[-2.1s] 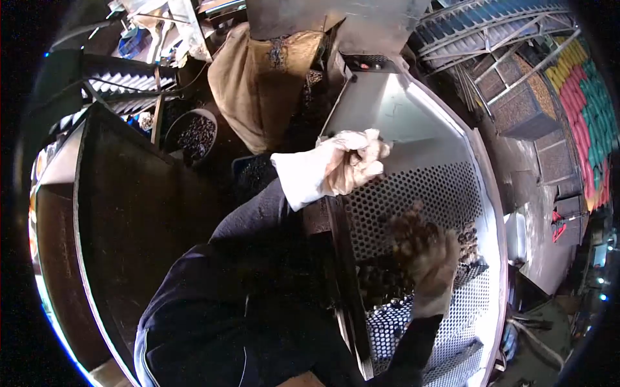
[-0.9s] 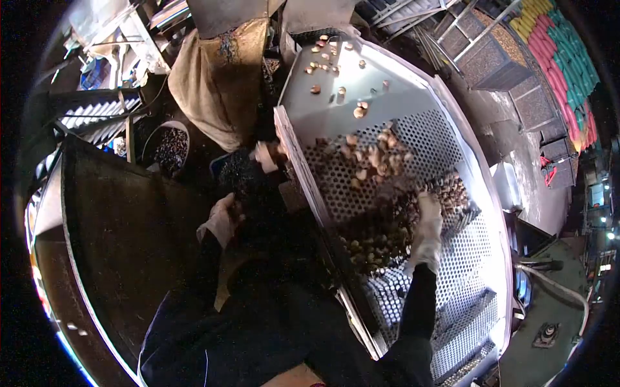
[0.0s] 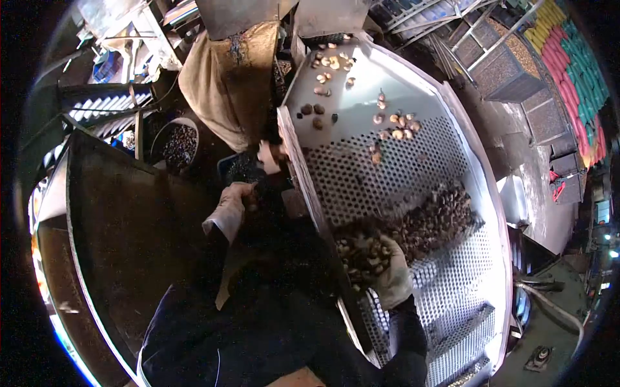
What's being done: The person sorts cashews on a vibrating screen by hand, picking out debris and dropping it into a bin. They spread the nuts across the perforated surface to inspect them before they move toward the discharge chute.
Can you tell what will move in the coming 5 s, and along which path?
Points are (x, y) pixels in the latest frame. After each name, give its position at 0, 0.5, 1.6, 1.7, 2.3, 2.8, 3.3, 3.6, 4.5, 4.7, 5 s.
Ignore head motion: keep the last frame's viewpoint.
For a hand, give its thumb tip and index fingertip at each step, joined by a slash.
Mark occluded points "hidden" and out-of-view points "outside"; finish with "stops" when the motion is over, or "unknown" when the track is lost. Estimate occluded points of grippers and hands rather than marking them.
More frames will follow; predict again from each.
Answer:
pile of cashews and shells: (402, 238) (400, 235) (383, 237) (383, 238) (392, 238) (404, 232) (407, 231) (408, 228) (402, 232) (399, 231) (399, 226)
handful of dark shell debris: hidden hidden hidden hidden hidden hidden hidden hidden (412, 157) (410, 154) (379, 145)
left hand: (252, 187)/(254, 188) (251, 193)/(252, 197) (258, 189)/(261, 196) (259, 192)/(261, 197) (243, 169)/(250, 171) (384, 106)/(379, 104) (412, 128)/(400, 123) (416, 131)/(401, 122) (402, 158)/(393, 153) (400, 151)/(394, 151) (414, 119)/(413, 124)
right hand: (386, 234)/(371, 236) (445, 202)/(447, 207) (409, 224)/(392, 215) (414, 220)/(397, 211) (400, 226)/(415, 221) (386, 238)/(409, 226) (385, 243)/(406, 230) (386, 242)/(404, 233) (381, 243)/(402, 230) (378, 243)/(399, 231) (384, 242)/(400, 233)

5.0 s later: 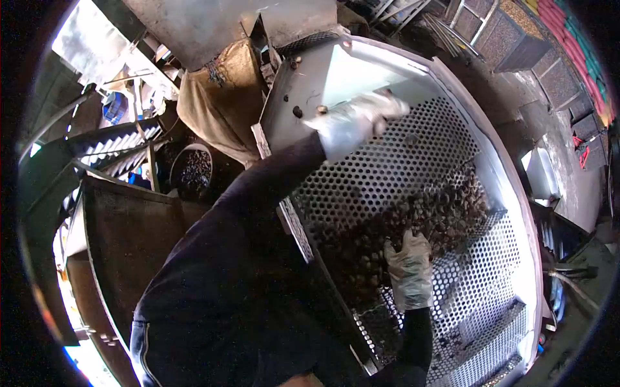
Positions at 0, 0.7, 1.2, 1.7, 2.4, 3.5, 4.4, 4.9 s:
pile of cashews and shells: (407, 228) (405, 241) (405, 232) (398, 249) (366, 234) (393, 241) (405, 246) (378, 248)
handful of dark shell debris: (365, 144) (213, 146) (207, 202) (238, 222) (241, 222) (225, 219) (231, 236) (247, 235)
left hand: (395, 108)/(396, 114) (204, 121)/(220, 107) (200, 186)/(208, 177) (239, 212)/(243, 204) (232, 205)/(242, 205) (218, 190)/(230, 197) (231, 208)/(247, 221) (246, 210)/(258, 222)
right hand: (391, 247)/(409, 235) (402, 244)/(411, 229) (407, 225)/(412, 233) (381, 245)/(367, 249) (422, 208)/(402, 205) (357, 132)/(357, 123) (423, 132)/(428, 126) (337, 154)/(340, 142)

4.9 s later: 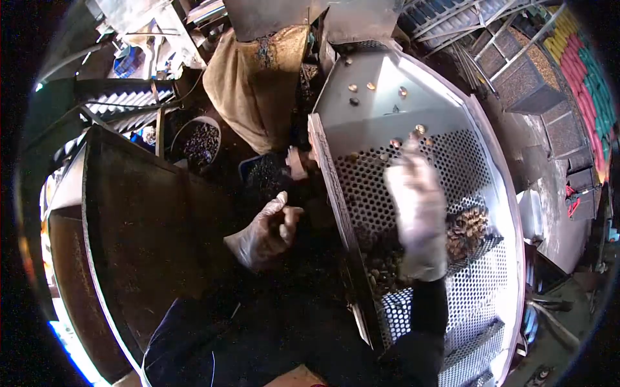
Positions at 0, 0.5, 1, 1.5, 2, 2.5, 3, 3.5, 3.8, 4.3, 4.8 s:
pile of cashews and shells: (412, 252) (407, 263) (411, 257) (410, 251) (407, 258) (408, 253) (406, 256) (404, 259) (417, 257) (405, 255) (418, 255)
handful of dark shell debris: (276, 223) (261, 218) (269, 224) (268, 224) (265, 229) (272, 229) (286, 173) (262, 188) (269, 192) (263, 193) (269, 195)
left hand: (279, 197)/(291, 211) (258, 195)/(275, 202) (272, 211)/(277, 210) (272, 213)/(278, 213) (265, 218)/(269, 217) (274, 219)/(279, 218) (293, 156)/(305, 148) (266, 172)/(275, 166) (276, 173)/(283, 166) (270, 176)/(278, 172) (282, 173)/(291, 172)
right hand: (408, 164)/(404, 154) (455, 231)/(461, 223) (393, 255)/(379, 254) (442, 233)/(421, 223) (451, 222)/(463, 223) (371, 257)/(373, 247) (386, 253)/(378, 249) (449, 254)/(442, 260) (495, 255)/(487, 252) (430, 248)/(433, 239) (474, 255)/(478, 245)

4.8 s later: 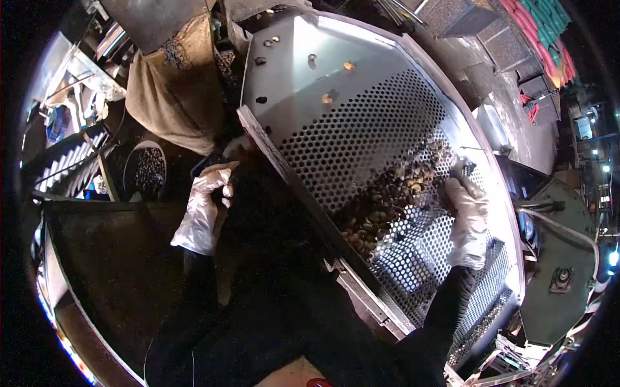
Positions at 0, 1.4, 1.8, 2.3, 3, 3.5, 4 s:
pile of cashews and shells: (389, 198) (411, 183) (385, 199) (378, 204) (379, 190) (375, 206) (375, 197)
handful of dark shell debris: (219, 194) (313, 201) hidden hidden hidden hidden hidden
left hand: (223, 168)/(232, 163) (314, 171)/(327, 164) (156, 174)/(162, 173) (205, 229)/(206, 228) (203, 225)/(206, 237) (207, 227)/(207, 242) (207, 234)/(212, 242)
right hand: (447, 182)/(448, 171) (338, 221)/(363, 155) (412, 155)/(426, 149) (385, 177)/(387, 172) (358, 210)/(366, 190) (383, 159)/(381, 153) (350, 218)/(355, 202)

